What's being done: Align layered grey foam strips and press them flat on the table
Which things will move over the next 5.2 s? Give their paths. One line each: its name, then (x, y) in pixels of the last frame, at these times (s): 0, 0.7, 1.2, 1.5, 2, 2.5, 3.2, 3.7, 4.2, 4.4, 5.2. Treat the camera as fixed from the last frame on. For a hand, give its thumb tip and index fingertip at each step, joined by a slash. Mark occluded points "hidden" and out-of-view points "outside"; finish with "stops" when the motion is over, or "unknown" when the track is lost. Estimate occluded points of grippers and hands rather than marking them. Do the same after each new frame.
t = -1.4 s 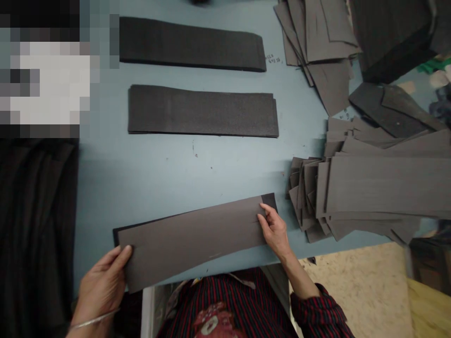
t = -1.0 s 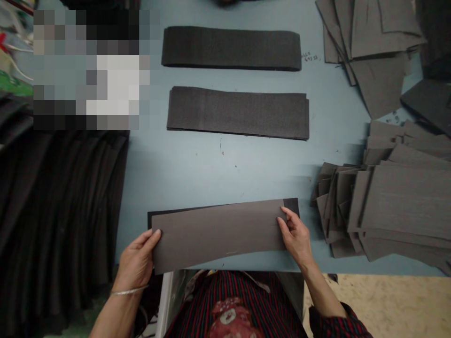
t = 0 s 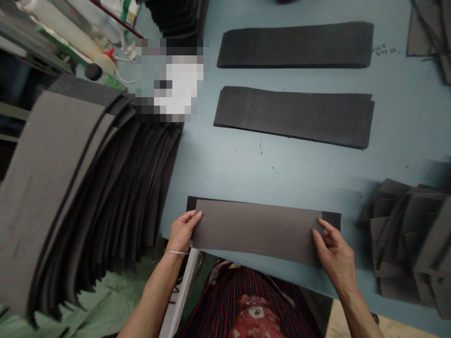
grey foam sheet: (255, 231) (256, 231) (258, 229) (257, 229) (256, 228) (249, 221) (247, 224) (251, 224) (247, 220) (248, 219) (236, 209)
black foam strip: (259, 230) (259, 230) (259, 230) (259, 230) (259, 230) (255, 227) (262, 237) (270, 237) (257, 227) (250, 224) (230, 217)
left hand: (202, 213)/(201, 212) (200, 212)/(201, 211) (203, 209)/(203, 210) (204, 208)/(202, 209) (203, 206)/(197, 208) (256, 210)/(257, 201) (283, 209)/(286, 202) (311, 239)/(318, 236) (312, 243)/(320, 237) (288, 254)/(292, 252) (236, 238)/(236, 237)
right hand: (315, 232)/(320, 220) (313, 232)/(321, 220) (313, 232)/(321, 220) (313, 233)/(321, 220) (311, 228)/(317, 217) (320, 227)/(319, 214) (310, 260)/(302, 264) (319, 254)/(312, 254) (316, 251)/(312, 260) (327, 233)/(324, 240) (269, 205)/(269, 199)

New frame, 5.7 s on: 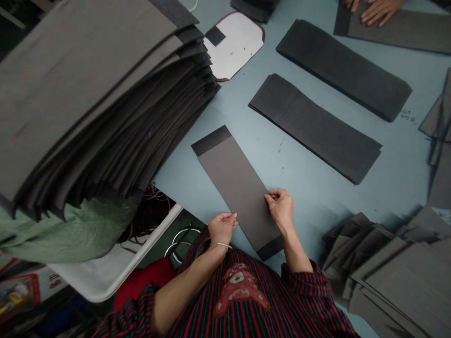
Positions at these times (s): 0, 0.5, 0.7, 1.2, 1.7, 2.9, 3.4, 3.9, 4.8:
grey foam sheet: (238, 191) (242, 195) (241, 194) (238, 197) (237, 194) (239, 196) (238, 190) (237, 190) (248, 195)
black foam strip: (238, 192) (243, 196) (242, 195) (239, 197) (238, 195) (239, 198) (237, 191) (236, 188) (247, 194)
left hand: (238, 212)/(233, 215) (224, 202)/(223, 205) (207, 175)/(206, 177) (200, 158)/(200, 162) (200, 158)/(200, 161) (219, 197)/(217, 196) (225, 215)/(226, 213) (238, 236)/(239, 236) (258, 210)/(269, 194)
right hand: (267, 195)/(269, 194) (265, 189)/(269, 187) (252, 167)/(255, 163) (234, 143)/(236, 145) (234, 141)/(235, 146) (256, 180)/(259, 175) (270, 203)/(271, 198) (276, 227)/(279, 222) (255, 223)/(270, 211)

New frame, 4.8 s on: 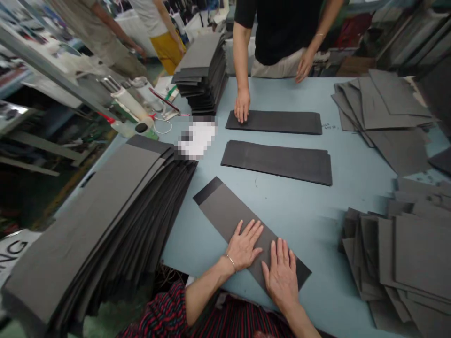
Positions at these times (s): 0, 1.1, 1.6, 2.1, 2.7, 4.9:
grey foam sheet: (247, 235) hidden hidden hidden hidden outside

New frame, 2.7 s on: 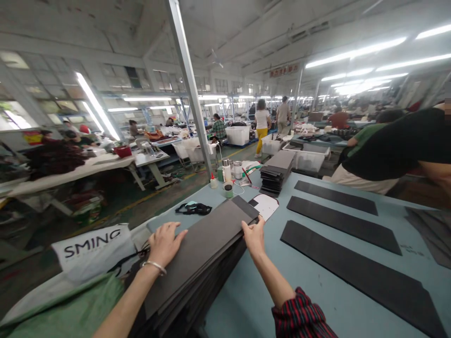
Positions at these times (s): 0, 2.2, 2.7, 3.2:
grey foam sheet: (197, 246) (250, 202) stops
black foam strip: (199, 246) (260, 199) stops
black foam strip: (356, 270) (356, 270) (356, 270) (347, 255)

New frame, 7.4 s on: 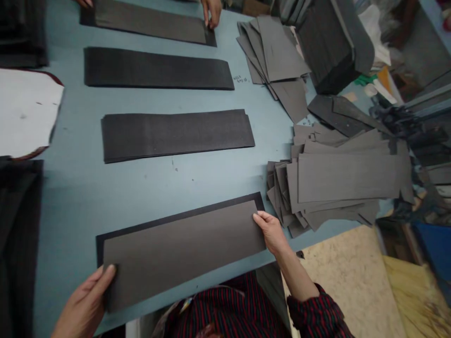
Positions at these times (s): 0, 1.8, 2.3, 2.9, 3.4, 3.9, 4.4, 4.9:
grey foam sheet: (185, 253) (186, 240) (184, 238) (192, 234) (198, 233) (201, 233) stops
right hand: (254, 215)/(251, 215) (250, 206)/(254, 202) (250, 205)/(252, 202) (249, 206)/(250, 201) (247, 205)/(250, 200) stops

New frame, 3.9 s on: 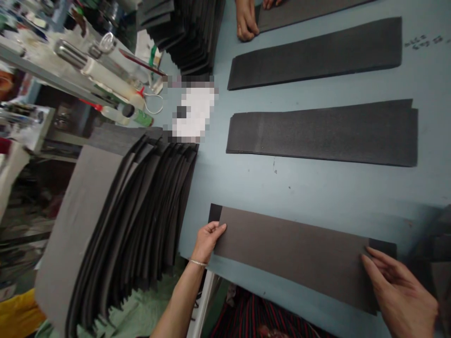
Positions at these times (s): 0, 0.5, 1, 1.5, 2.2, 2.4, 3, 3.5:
grey foam sheet: (289, 253) (290, 253) (290, 254) (269, 243) (250, 252) (249, 248) (250, 243) (250, 233)
black foam strip: (293, 253) (293, 253) (293, 253) (270, 246) (230, 261) (230, 257) (231, 249) (231, 237)
left hand: (226, 225)/(225, 230) (227, 224)/(223, 232) (227, 224)/(219, 233) (207, 218)/(208, 215) (206, 240)/(205, 241) (206, 236)/(205, 238) (207, 235)/(206, 237) (203, 236)/(202, 239)
right hand: (363, 257)/(371, 249) (363, 258)/(369, 250) (364, 257)/(370, 249) (347, 252)/(348, 247) (218, 205)/(218, 196) (217, 203)/(219, 196) (217, 200)/(219, 198) (209, 200)/(209, 200)

